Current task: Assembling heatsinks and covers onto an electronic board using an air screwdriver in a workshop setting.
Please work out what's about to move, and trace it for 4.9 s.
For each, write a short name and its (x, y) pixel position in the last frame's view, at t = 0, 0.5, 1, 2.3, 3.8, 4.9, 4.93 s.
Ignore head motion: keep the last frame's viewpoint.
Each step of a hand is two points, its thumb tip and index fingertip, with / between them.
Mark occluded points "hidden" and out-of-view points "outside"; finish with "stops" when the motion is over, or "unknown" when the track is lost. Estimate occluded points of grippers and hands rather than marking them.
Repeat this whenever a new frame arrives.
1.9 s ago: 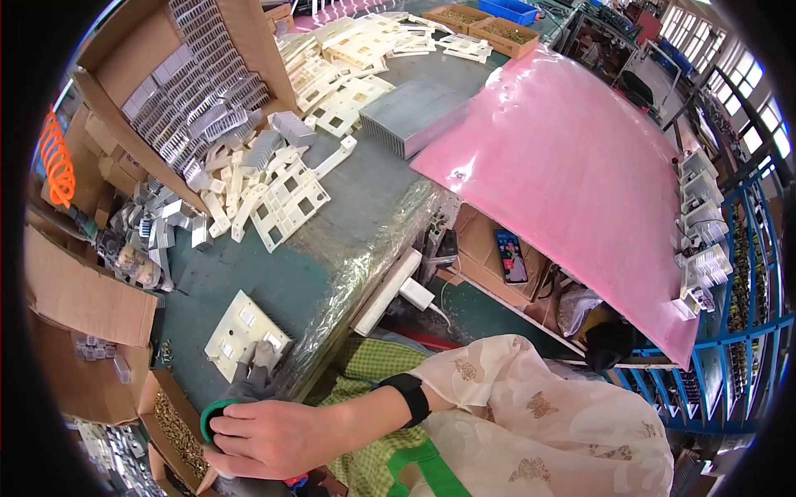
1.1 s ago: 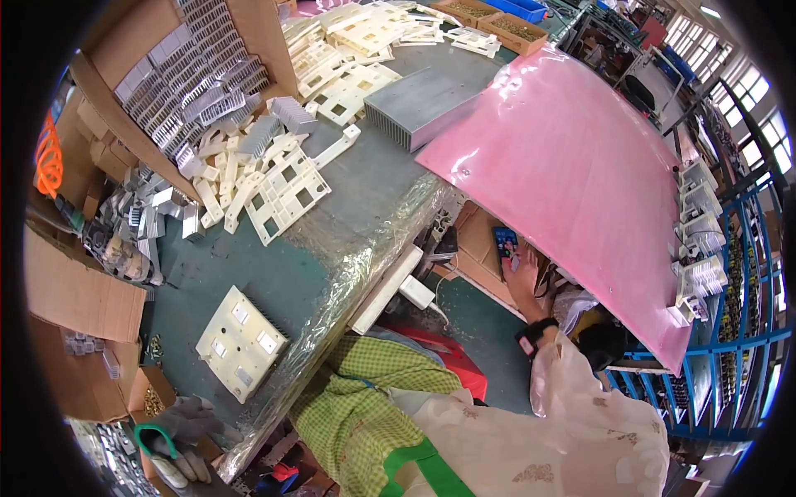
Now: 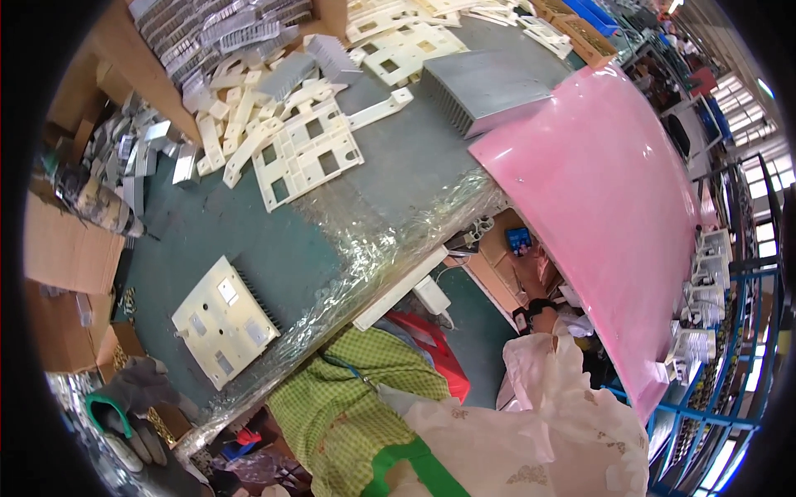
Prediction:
air screwdriver: (93, 201) (93, 201) (93, 201) (93, 201) (85, 214) (77, 383) (79, 383)
grey work glove with green cuff: (131, 391) (143, 392) (138, 421) (140, 414) hidden hidden hidden
left hand: (110, 431)/(128, 438) (123, 426)/(134, 390) (118, 467)/(133, 465) (184, 427)/(174, 420) (182, 411)/(180, 390) (217, 407)/(228, 418) (219, 407)/(230, 419)
right hand: (505, 250)/(530, 234) (500, 228)/(512, 211) (501, 220)/(508, 208) (188, 418)/(192, 422) (101, 239)/(101, 210) (101, 434)/(85, 394) (101, 434)/(85, 395)

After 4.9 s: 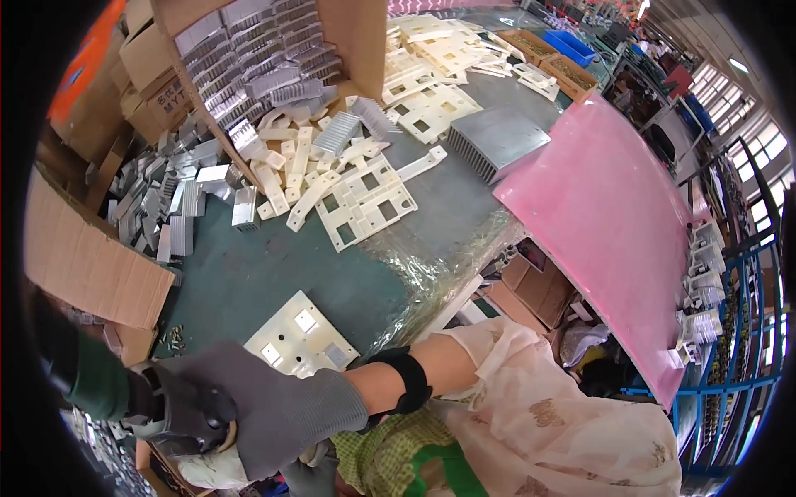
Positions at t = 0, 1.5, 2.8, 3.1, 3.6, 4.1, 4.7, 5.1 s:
air screwdriver: (172, 405) (216, 341) (294, 387) (295, 385) (285, 391) (287, 349) (292, 345) (330, 305)
left hand: (288, 433)/(298, 445) (286, 414)/(314, 378) (341, 409)/(356, 392) (341, 417)/(350, 392) (338, 416)/(354, 392) (329, 406)/(354, 377) (339, 401)/(352, 381) (341, 402)/(346, 382)
right hand: (190, 460)/(169, 420) (234, 391)/(190, 325) (331, 445)/(240, 348) (336, 446)/(244, 350) (334, 457)/(227, 354) (341, 418)/(235, 313) (311, 392)/(253, 309) (312, 353)/(274, 300)

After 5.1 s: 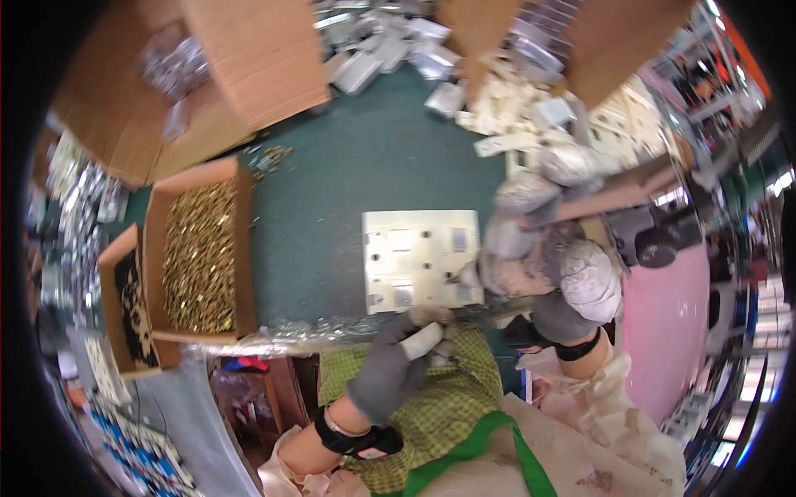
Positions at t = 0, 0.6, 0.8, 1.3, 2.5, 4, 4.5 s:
air screwdriver: (585, 242) (562, 291) (570, 284) (611, 292) (557, 223) (600, 282) (595, 297)
left hand: (432, 332)/(444, 316) (405, 372)/(401, 351) (395, 374)/(394, 347) (415, 335)/(435, 352) (438, 325)/(456, 320) (448, 339)/(468, 340) (439, 327)/(458, 329)
right hand: (522, 270)/(506, 199) (488, 376)/(497, 279) (492, 366)/(502, 281) (536, 352)/(551, 251) (539, 249)/(508, 180) (602, 337)/(594, 227) (579, 283)/(518, 262)

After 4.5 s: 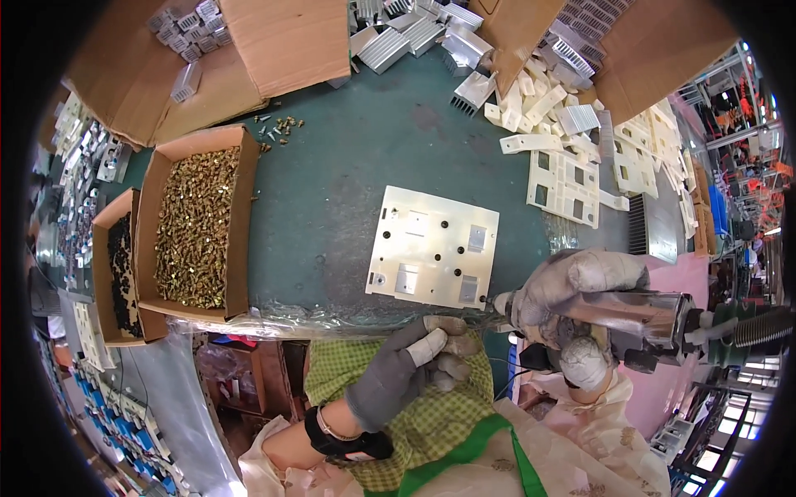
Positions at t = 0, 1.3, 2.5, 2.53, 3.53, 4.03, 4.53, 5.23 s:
air screwdriver: (616, 321) (625, 211) (612, 257) (603, 257) (594, 262) (651, 261) (639, 331) (629, 339)
left hand: (442, 328)/(460, 331) (456, 336)/(477, 324) (462, 333)/(476, 305) (463, 337)/(477, 305) (343, 243)/(363, 215) (380, 304)/(396, 263) (452, 340)/(466, 337) (440, 322)/(463, 340)
right hand: (602, 304)/(542, 273) (646, 245)/(627, 133) (604, 309)/(604, 171) (597, 319)/(597, 176) (578, 292)/(530, 192) (691, 301)/(670, 165) (659, 405)/(665, 273) (612, 411)/(617, 256)

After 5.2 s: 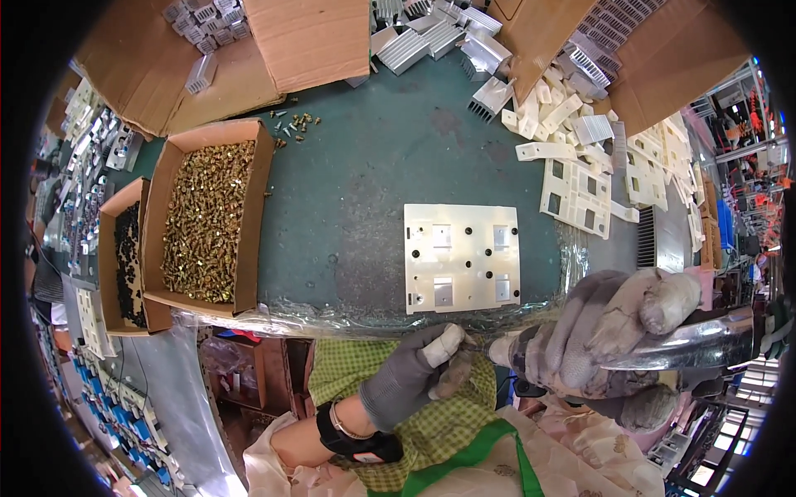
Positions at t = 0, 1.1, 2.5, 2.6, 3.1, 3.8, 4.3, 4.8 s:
air screwdriver: (641, 350) (641, 344) (456, 331) (438, 334) (639, 277) (653, 282) (606, 193) (580, 123)
white cover plate with heatsinks: (461, 257) (461, 257) (461, 257) (461, 257) (473, 250) (96, 269) (88, 314) (74, 315)
left hand: (450, 326)/(472, 345) (436, 323)/(464, 337) (427, 292)/(466, 304) (427, 291)/(470, 300) (440, 243)/(415, 243) (89, 306)/(92, 312) (69, 303)/(75, 316) (198, 97)/(178, 116)
right hand: (619, 419)/(634, 269) (637, 387)/(630, 263) (482, 327)/(471, 186) (453, 313)/(451, 179) (687, 254)/(649, 190) (645, 219)/(639, 186) (624, 174)/(594, 146) (560, 152)/(572, 116)

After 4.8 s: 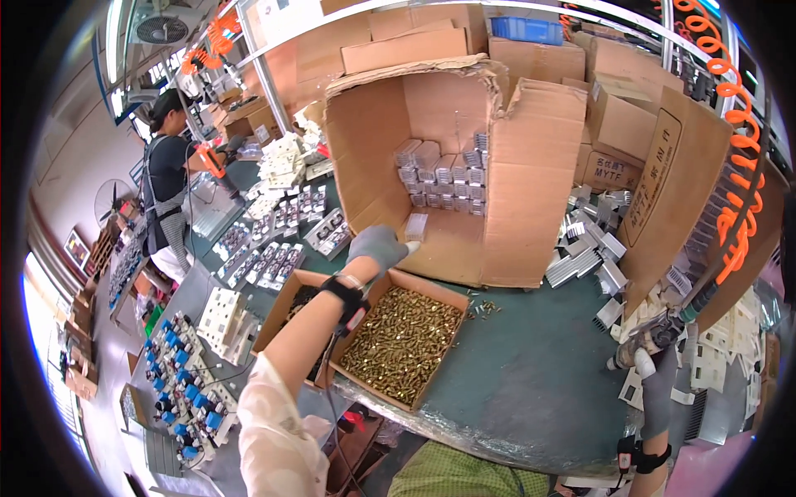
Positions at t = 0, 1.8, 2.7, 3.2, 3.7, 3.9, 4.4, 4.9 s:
air screwdriver: (649, 342) (603, 285) stops
finned aluminium heatsink: (415, 226) (517, 438) (523, 423) (529, 421) (525, 432) stops
finned aluminium heatsink: hidden (574, 295) (573, 400) (558, 395) (537, 401) stops
long finned aluminium heatsink: (673, 332) (673, 332) (673, 332) (673, 332) (673, 332) (673, 332) (632, 379) (567, 429)
left hand: (415, 248)/(390, 248) (511, 454)/(509, 425) (504, 440)/(504, 409) (506, 433)/(524, 397) (504, 445)/(513, 414) (503, 450)/(512, 413) (519, 413)/(516, 373) (527, 401)/(526, 385)
right hand: (639, 356)/(653, 329) (594, 305)/(593, 284) (577, 418)/(584, 391) (571, 414)/(570, 386) (554, 419)/(552, 391) (613, 384)/(619, 357) (643, 395)/(647, 364) (564, 460)/(579, 413)

